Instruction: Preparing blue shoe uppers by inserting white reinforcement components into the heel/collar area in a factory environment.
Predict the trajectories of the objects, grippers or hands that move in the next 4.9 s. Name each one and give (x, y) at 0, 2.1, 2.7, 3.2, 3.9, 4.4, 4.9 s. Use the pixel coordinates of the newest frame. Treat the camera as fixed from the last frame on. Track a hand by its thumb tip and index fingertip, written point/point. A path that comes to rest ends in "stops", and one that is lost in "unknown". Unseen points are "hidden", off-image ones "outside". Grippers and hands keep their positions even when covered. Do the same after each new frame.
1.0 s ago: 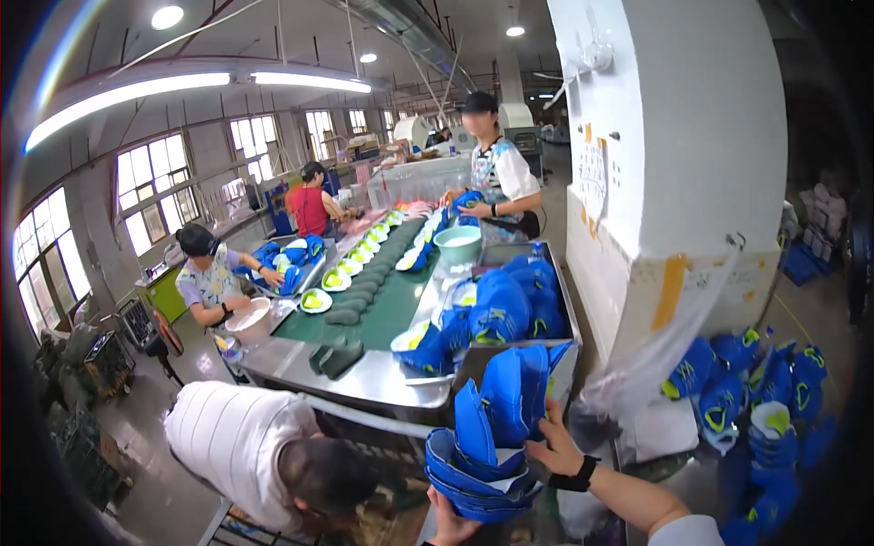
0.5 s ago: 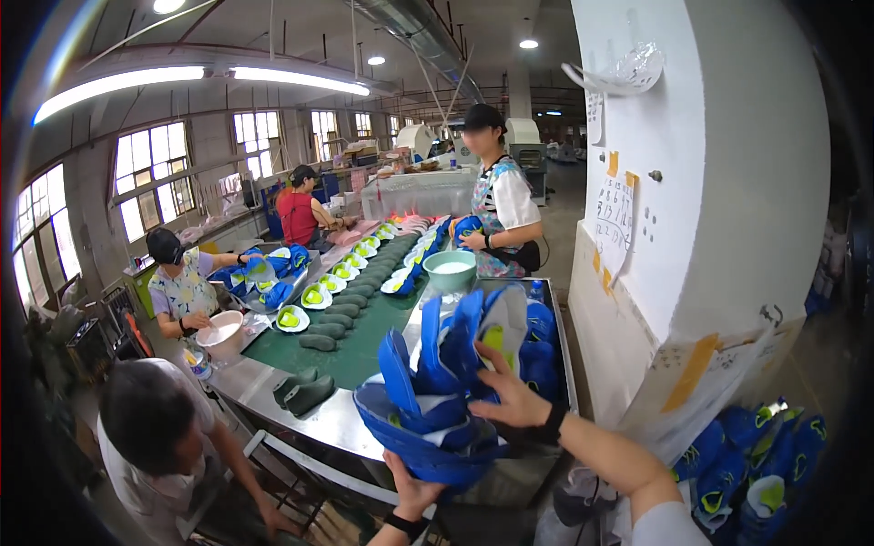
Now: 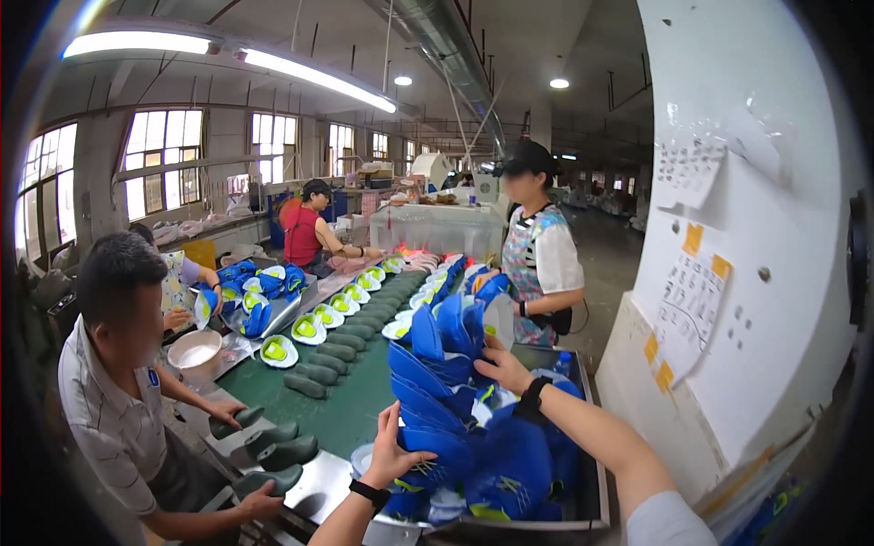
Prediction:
nested stack of blue shoe uppers: (437, 389) (461, 430) (441, 411) (409, 391) stops
left hand: (437, 456)/(398, 402) (464, 448)/(452, 436) (455, 453)/(459, 443) (679, 543)/(694, 540) unknown
right hand: (475, 366)/(473, 356) (475, 544)/(463, 526) outside unknown

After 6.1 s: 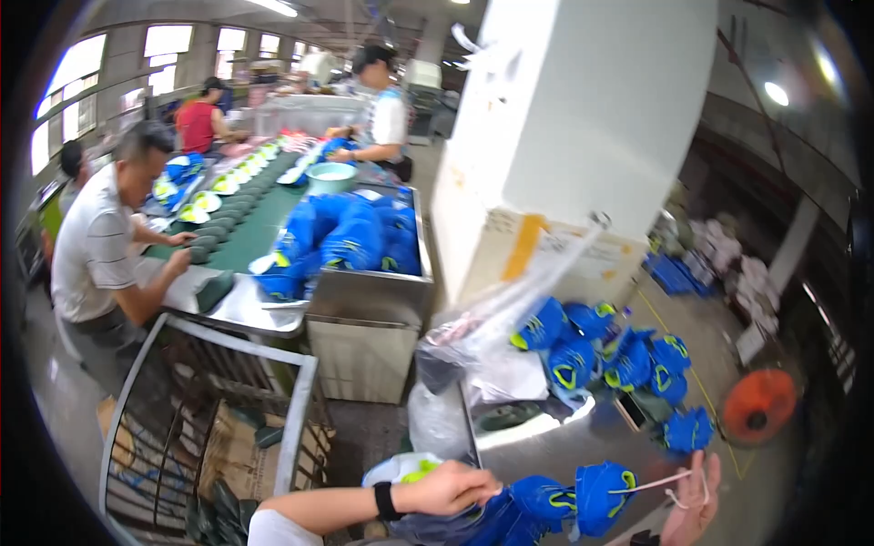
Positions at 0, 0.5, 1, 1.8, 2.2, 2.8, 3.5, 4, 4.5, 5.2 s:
short strung bundle of blue shoe uppers: (519, 511) outside hidden hidden hidden hidden hidden hidden hidden (53, 218)
pale pink string: (653, 485) hidden hidden hidden hidden hidden hidden hidden hidden (36, 215)
left hand: (491, 492)/(494, 490) outside unknown
right hand: (709, 496)/(711, 462) outside outside unknown

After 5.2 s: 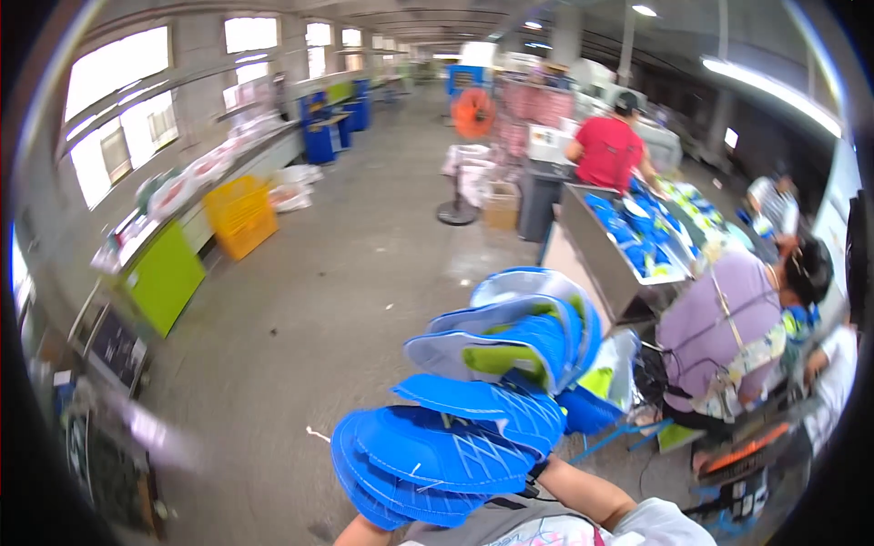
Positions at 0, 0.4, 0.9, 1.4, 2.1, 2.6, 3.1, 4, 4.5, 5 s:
short strung bundle of blue shoe uppers: (471, 403) (485, 306) (522, 254) (571, 181) (647, 176) (658, 168) (663, 230) (663, 230) (665, 245) (661, 196)
pale pink string: (320, 434) (461, 351) (527, 264) (551, 179) (627, 156) (686, 190) (654, 273) (644, 280) (606, 330) (574, 417)
left hand: (370, 464)/(381, 460) (409, 327)/(416, 328) (433, 269)/(432, 268) (507, 160)/(511, 163) (605, 126)/(605, 128) (645, 139)/(643, 140) (649, 249)/(650, 252) (642, 238)/(652, 235) (652, 247)/(658, 247) (619, 294)/(626, 301)
right hand: (506, 408)/(501, 413) (538, 344)/(538, 350) (534, 253)/(534, 261) (605, 180)/(600, 185) (664, 193)/(660, 201) (698, 205)/(691, 211) (650, 268)/(650, 274) (624, 287)/(616, 299) (558, 349)/(544, 362) (498, 376)/(487, 383)

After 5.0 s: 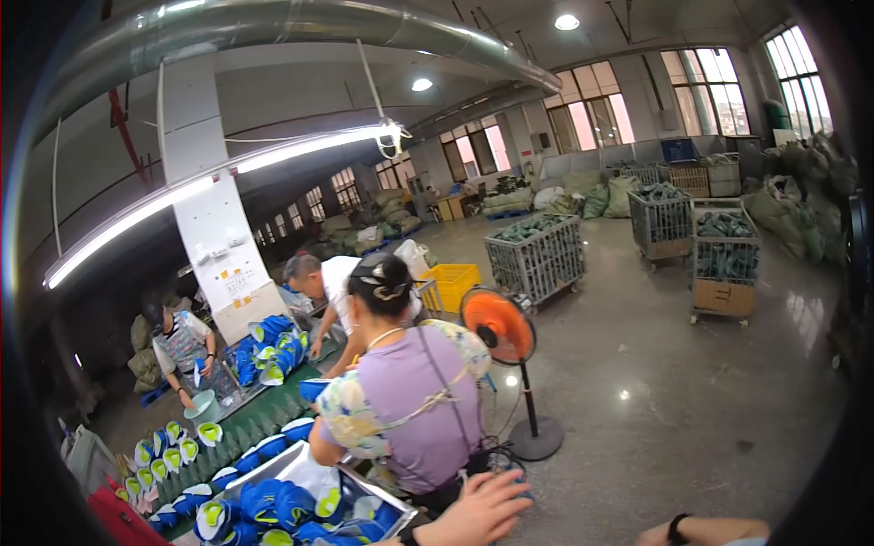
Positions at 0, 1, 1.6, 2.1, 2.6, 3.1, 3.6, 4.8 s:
pale pink string: (583, 489) (713, 356) (605, 298) (534, 281) (496, 271) (467, 264) (442, 260) (390, 268)
left hand: (512, 521)/(526, 500) (639, 355)/(643, 361) (613, 295)/(612, 291) (530, 277)/(527, 274) (511, 260)/(511, 262) (474, 264)/(475, 266) (437, 255)/(440, 257) (392, 265)/(389, 267)
right hand: outside (714, 348)/(722, 337) (602, 307)/(596, 312) (553, 283)/(555, 288) (519, 276)/(518, 279) (468, 260)/(468, 262) (448, 264)/(449, 266) (403, 263)/(402, 263)

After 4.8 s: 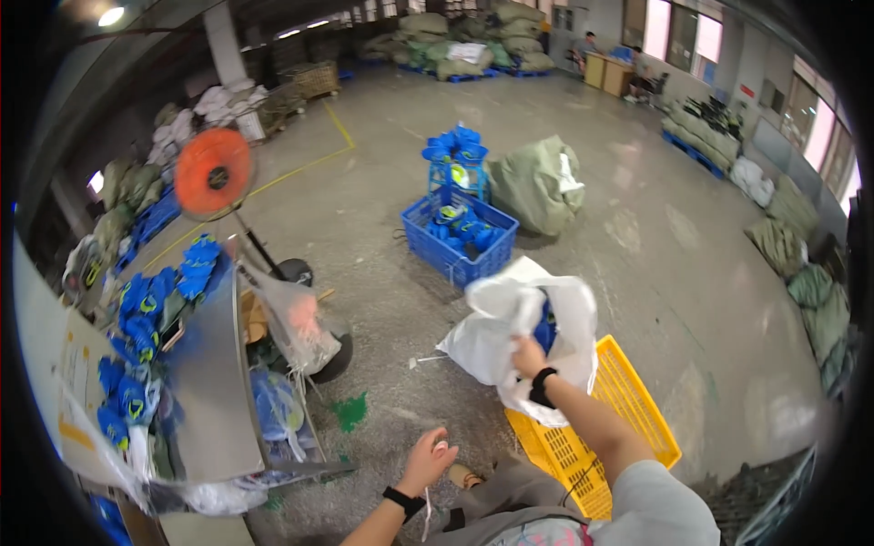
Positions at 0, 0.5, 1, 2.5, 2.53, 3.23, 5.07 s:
pale pink string: (432, 485) (467, 367) (501, 350) hidden hidden hidden hidden
white woven sack: (519, 334) (509, 323) (533, 318) (552, 308) (538, 308) (470, 341) (470, 341)
large ring bundle of blue shoe uppers: (545, 325) (545, 325) (545, 325) (551, 325) (542, 325) (314, 355) (222, 438)
left hand: (453, 450)/(440, 430) (477, 359)/(471, 366) (501, 333)/(500, 351) (484, 362)/(484, 373) (483, 363)/(483, 375) (332, 442)/(304, 419) (256, 463)/(261, 468)
right hand: (515, 356)/(513, 339) (508, 358)/(500, 359) (577, 302)/(581, 298) (578, 305)/(578, 302) (584, 300)/(582, 296) (247, 138)/(233, 132) (248, 363)/(249, 356)

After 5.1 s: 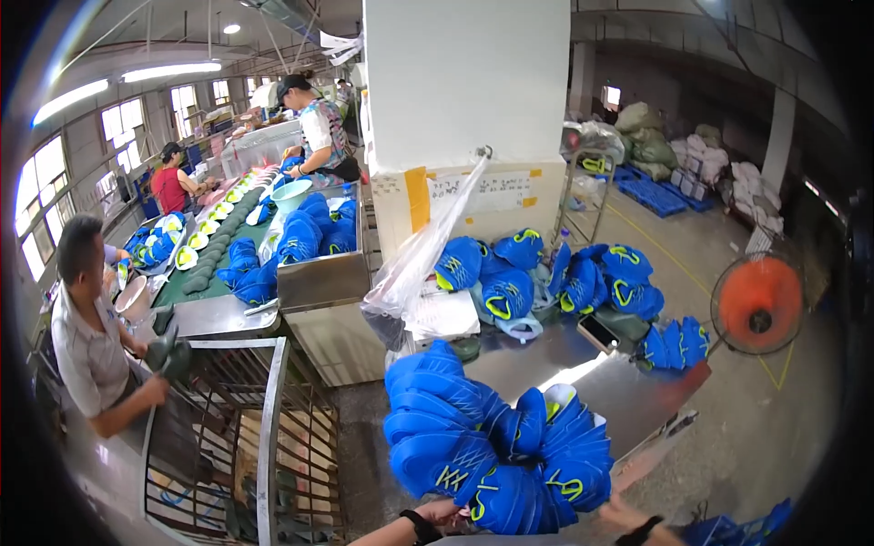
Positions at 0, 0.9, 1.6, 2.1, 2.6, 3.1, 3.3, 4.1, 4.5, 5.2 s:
large ring bundle of blue shoe uppers: (494, 444) (528, 402) (521, 402) (520, 405) (535, 403) (523, 407) (531, 406) (524, 407) (526, 409) (533, 427)
left hand: (472, 503)/(467, 511) (468, 426)/(480, 433) (564, 513)/(577, 497) (543, 482)/(568, 459) (545, 469)/(550, 456) (536, 456)/(536, 453) (540, 453)/(541, 449) (545, 453)/(546, 448) (580, 449)/(575, 441) (499, 409)/(481, 390)
right hand: (599, 512)/(603, 488) (519, 487)/(542, 439) (559, 520)/(556, 516) (599, 518)/(594, 520) (622, 509)/(624, 514) (657, 440)/(652, 444) (653, 448)/(652, 450) (622, 481)/(619, 479) (604, 457)/(591, 457) (596, 415)/(587, 392)

